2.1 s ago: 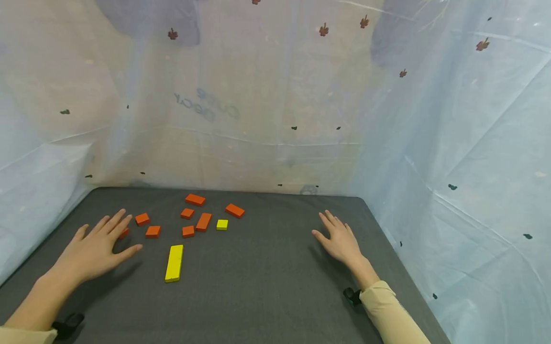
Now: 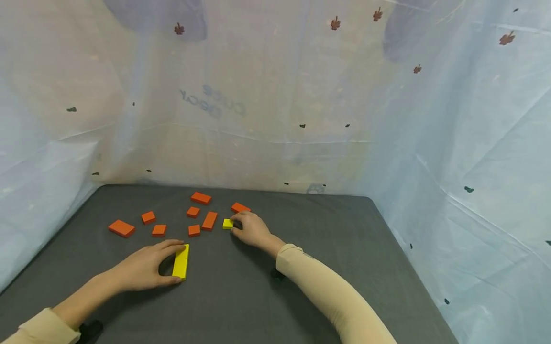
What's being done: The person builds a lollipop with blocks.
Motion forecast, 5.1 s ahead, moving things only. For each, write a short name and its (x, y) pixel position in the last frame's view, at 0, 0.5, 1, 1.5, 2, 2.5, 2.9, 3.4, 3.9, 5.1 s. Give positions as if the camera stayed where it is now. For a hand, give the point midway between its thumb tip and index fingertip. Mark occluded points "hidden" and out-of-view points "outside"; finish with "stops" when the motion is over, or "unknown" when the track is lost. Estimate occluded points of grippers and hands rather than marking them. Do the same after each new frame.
long yellow block: (181, 262) (181, 262) (194, 261) (233, 261) (257, 272) stops
small yellow square block: (228, 224) (228, 225) (231, 223) (249, 227) (267, 240) (263, 244) (261, 246) (258, 247) stops
left hand: (180, 264) (179, 265) (192, 264) (230, 265) (255, 275) (254, 277) (254, 278) (252, 281) (252, 282) (243, 255)
right hand: (226, 225) (225, 225) (229, 225) (247, 229) (266, 242) (261, 245) (259, 247) stops

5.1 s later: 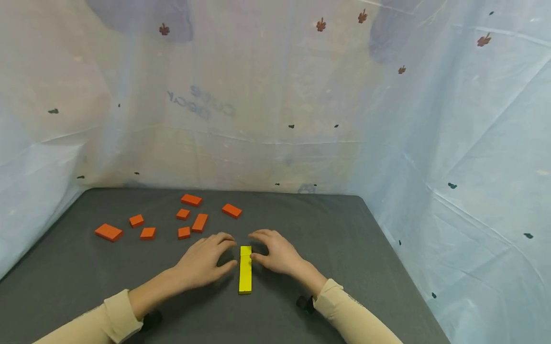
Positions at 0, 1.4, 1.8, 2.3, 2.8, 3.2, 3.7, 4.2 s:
orange rectangular block: (200, 223) (200, 221) (201, 222) (205, 219) (227, 222) (241, 233) (245, 241) (245, 242)
left hand: (233, 256) (198, 223) (197, 223) (200, 220) (220, 223) (234, 235) (239, 243) (239, 244)
right hand: (246, 247) (241, 271) stops

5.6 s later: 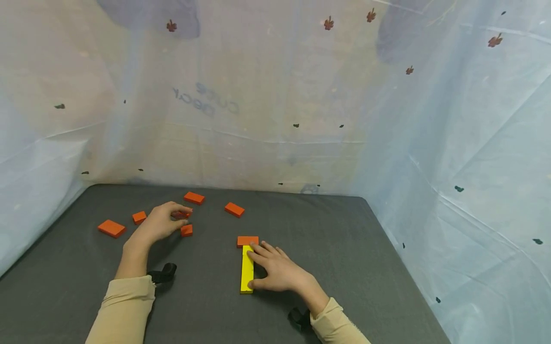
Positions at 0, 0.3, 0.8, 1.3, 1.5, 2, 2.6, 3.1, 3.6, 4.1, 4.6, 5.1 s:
small orange square block: (187, 230) (187, 230) (187, 230) (196, 226) (206, 222) (230, 225) (242, 228) stops
left hand: (185, 218) (181, 229) (182, 231) (192, 226) (202, 224) (226, 227) (239, 230) (240, 232) (239, 232) (237, 230) (205, 201) (178, 203)

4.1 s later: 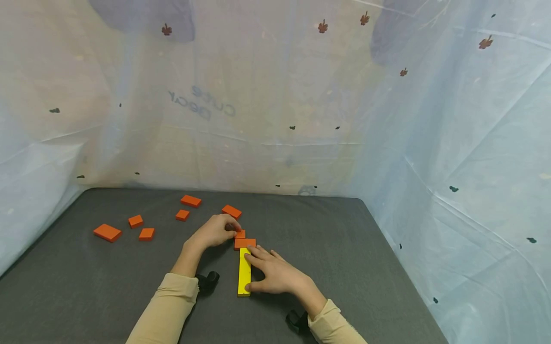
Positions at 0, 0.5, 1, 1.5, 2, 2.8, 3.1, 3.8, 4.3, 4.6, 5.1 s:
small orange square block: (182, 215) (182, 215) (182, 215) (182, 214) (182, 214) (204, 207) (222, 209) (251, 228) (250, 234) stops
left hand: (234, 232) (201, 203) (174, 206) (178, 215) (178, 215) (198, 208) (217, 211) (246, 230) stops

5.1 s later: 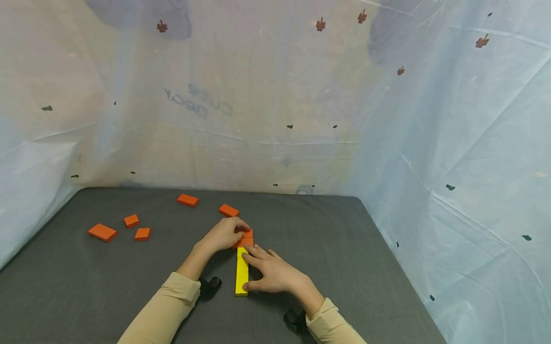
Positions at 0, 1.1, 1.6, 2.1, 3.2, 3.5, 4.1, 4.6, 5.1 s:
orange rectangular block: (229, 210) (229, 210) (229, 211) (230, 212) (228, 215) (226, 222) (226, 228) stops
left hand: (243, 233) (228, 212) (226, 211) (228, 213) (226, 218) (223, 224) (222, 232) stops

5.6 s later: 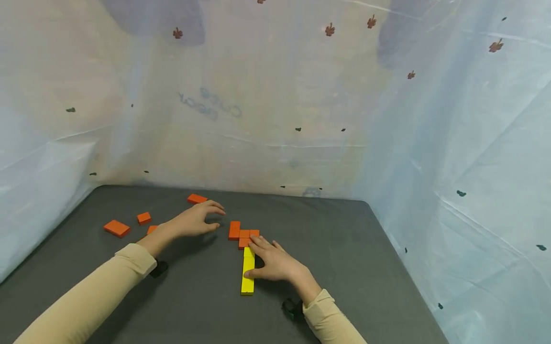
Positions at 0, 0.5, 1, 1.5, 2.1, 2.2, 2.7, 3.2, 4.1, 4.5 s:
orange rectangular block: (117, 228) (117, 228) (117, 228) (117, 228) (118, 227) (118, 227) (134, 217) (188, 208) (251, 216) (261, 222)
left hand: (218, 222) (170, 219) (127, 224) (117, 229) (117, 229) (118, 230) (132, 219) (185, 211) (250, 220) (259, 226)

